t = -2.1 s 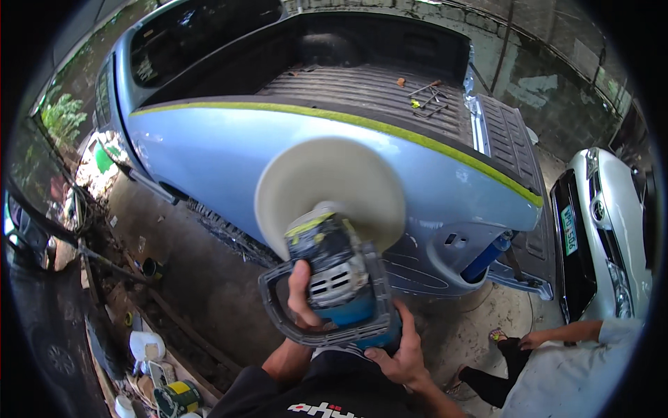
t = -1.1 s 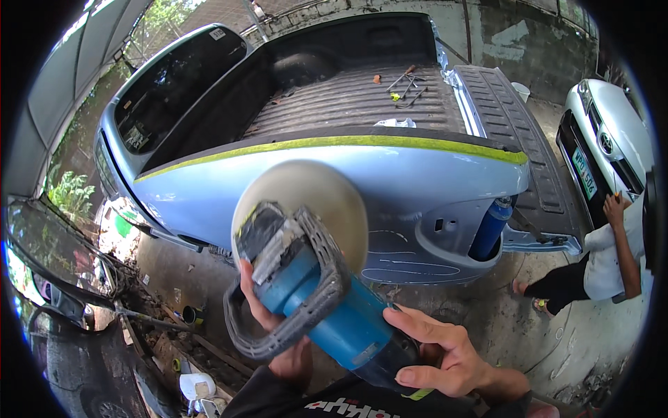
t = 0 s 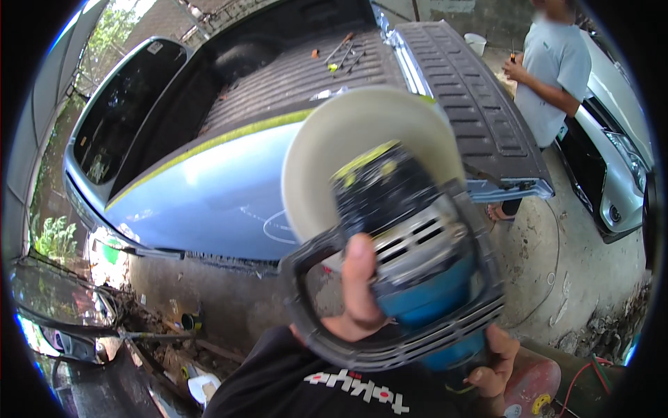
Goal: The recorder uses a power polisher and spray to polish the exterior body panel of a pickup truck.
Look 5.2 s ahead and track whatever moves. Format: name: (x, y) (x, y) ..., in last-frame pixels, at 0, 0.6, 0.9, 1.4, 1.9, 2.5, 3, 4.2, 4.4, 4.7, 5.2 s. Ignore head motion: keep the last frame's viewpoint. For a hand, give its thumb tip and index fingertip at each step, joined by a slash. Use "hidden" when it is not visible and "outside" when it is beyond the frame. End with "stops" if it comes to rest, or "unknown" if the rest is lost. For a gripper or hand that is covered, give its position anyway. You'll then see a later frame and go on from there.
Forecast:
blue power polisher with white pad: (402, 235) (221, 242) (209, 254) (321, 253) (351, 266) (290, 286) (382, 271) (436, 264) (472, 244) (469, 213) (465, 258)
left hand: (319, 251)/(365, 217) (176, 244)/(202, 212) (167, 255)/(195, 217) (244, 258)/(296, 203) (303, 276)/(326, 248) (239, 304)/(262, 261) (342, 296)/(367, 244) (394, 308)/(395, 237) (472, 276)/(451, 222) (479, 244)/(447, 221) (442, 298)/(424, 224)
right hand: (462, 384)/(483, 326) (312, 315)/(291, 268) (283, 321)/(263, 276) (414, 342)/(403, 294) (426, 328)/(426, 296) (375, 325)/(355, 292) (451, 326)/(444, 277) (502, 295)/(471, 240) (527, 271)/(488, 228) (533, 253)/(492, 229) (524, 289)/(486, 236)

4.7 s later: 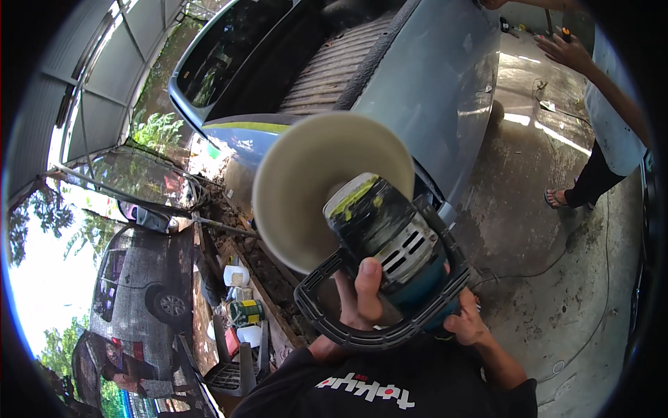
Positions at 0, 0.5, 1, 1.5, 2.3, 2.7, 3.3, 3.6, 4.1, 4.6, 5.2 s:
blue power polisher with white pad: (381, 235) (307, 262) (285, 228) (230, 188) (297, 219) (293, 211) (235, 200) (230, 181) (236, 193) (292, 224) (256, 183)
left hand: (343, 263)/(346, 230) (251, 265)/(301, 222) (243, 233)/(283, 200) (207, 183)/(231, 164) (261, 215)/(295, 199) (252, 204)/(269, 195) (219, 201)/(241, 187) (222, 173)/(238, 160) (221, 184)/(241, 171) (259, 206)/(283, 209) (229, 183)/(245, 172)
right hand: (441, 324)/(438, 268) (375, 338)/(388, 266) (328, 318)/(356, 253) (254, 251)/(251, 200) (317, 320)/(337, 275) (313, 295)/(335, 264) (233, 263)/(255, 230) (223, 247)/(243, 217) (234, 262)/(256, 236) (282, 310)/(323, 300) (269, 253)/(289, 227)

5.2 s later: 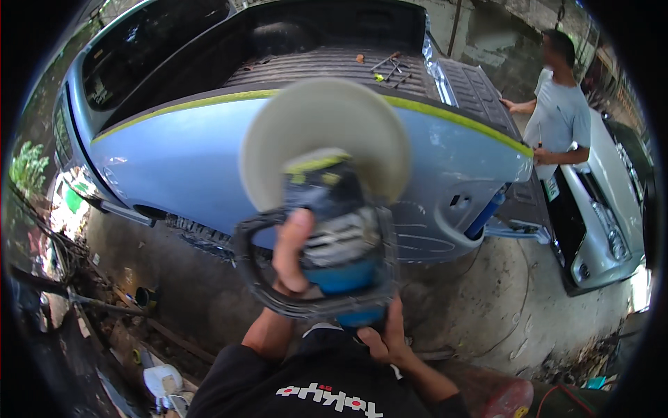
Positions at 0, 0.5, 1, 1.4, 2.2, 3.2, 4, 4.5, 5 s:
blue power polisher with white pad: (332, 219) (285, 244) (363, 228) (377, 230) (392, 245) (327, 239) (450, 233) (357, 263) (430, 233)
left hand: (296, 219)/(321, 196) (278, 254)/(274, 218) (410, 278)/(388, 234) (422, 274)/(392, 236) (406, 259)/(388, 221) (223, 187)/(296, 162) (402, 199)/(418, 178) (266, 275)/(316, 216) (314, 240)/(356, 178)
right hand: (356, 333)/(383, 281) (264, 314)/(280, 264) (268, 309)/(283, 261) (282, 305)/(298, 257) (361, 320)/(372, 272) (402, 361)/(387, 262) (489, 336)/(480, 263) (440, 324)/(407, 258) (510, 307)/(472, 231)

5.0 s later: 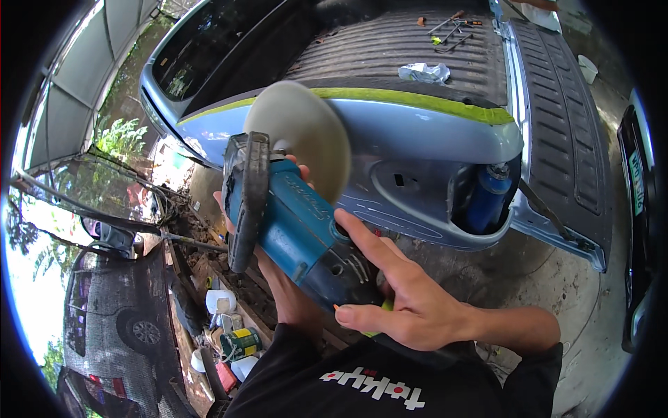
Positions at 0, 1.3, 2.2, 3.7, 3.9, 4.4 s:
blue power polisher with white pad: (287, 209) (291, 218) (303, 227) (530, 267) (527, 245) (416, 263)
left hand: (218, 204)/(270, 162) (221, 204)/(273, 165) (244, 236)/(282, 197) (468, 304)/(496, 230) (524, 260)/(514, 217) (342, 283)/(372, 248)
right hand: (343, 316)/(344, 216) (364, 307)/(358, 231) (374, 300)/(362, 236) (572, 329)/(552, 259) (558, 321)/(535, 260) (482, 353)/(475, 280)

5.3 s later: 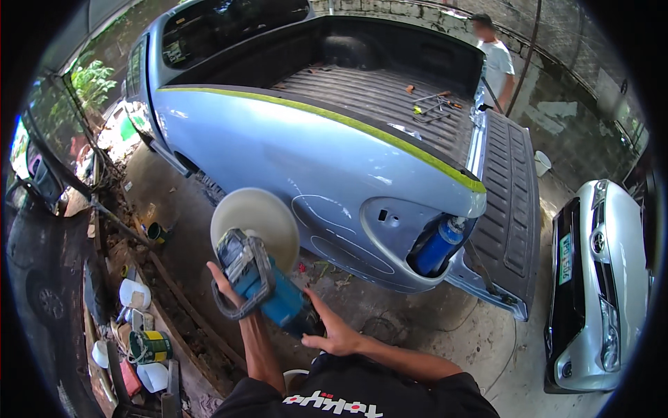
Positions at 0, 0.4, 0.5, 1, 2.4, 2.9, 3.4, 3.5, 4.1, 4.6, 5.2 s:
blue power polisher with white pad: (259, 274) (255, 298) (251, 300) (301, 345) (321, 387) (390, 352) (460, 319) (466, 307) (462, 284) (314, 224) (260, 219)
left hand: (207, 264)/(239, 242) (204, 288)/(233, 267) (204, 290)/(231, 268) (251, 352)/(291, 317) (280, 406)/(303, 357) (301, 389)/(320, 323) (411, 335)/(417, 293) (428, 328)/(427, 290) (460, 285)/(464, 259) (266, 208)/(290, 197) (228, 193)/(267, 193)
right hand: (302, 337)/(306, 285) (307, 362)/(305, 309) (313, 366)/(309, 313) (403, 328)/(387, 302) (445, 274)/(409, 254) (453, 380)/(449, 333) (494, 369)/(495, 331) (501, 364)/(499, 324) (485, 356)/(492, 308) (349, 329)/(360, 278) (257, 301)/(302, 266)

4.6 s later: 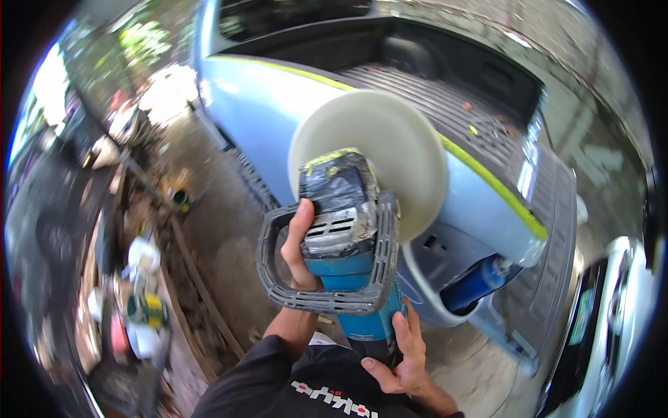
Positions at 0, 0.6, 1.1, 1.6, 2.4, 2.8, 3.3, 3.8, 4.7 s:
blue power polisher with white pad: (350, 235) (287, 214) (347, 295) (263, 212) (338, 272) (314, 241) (334, 261) (283, 238) (281, 246)
left hand: (297, 205)/(328, 197) (257, 177)/(301, 186) (331, 285)/(349, 280) (243, 185)/(276, 196) (331, 276)/(349, 268) (300, 250)/(323, 233) (302, 219)/(350, 233) (249, 205)/(303, 223) (254, 207)/(299, 220)
right hand: (358, 358)/(388, 310) (264, 304)/(324, 277) (295, 330)/(324, 335) (248, 291)/(290, 268) (294, 322)/(314, 302) (290, 307)/(313, 281) (280, 325)/(340, 320) (262, 307)/(317, 296) (256, 314)/(310, 311)

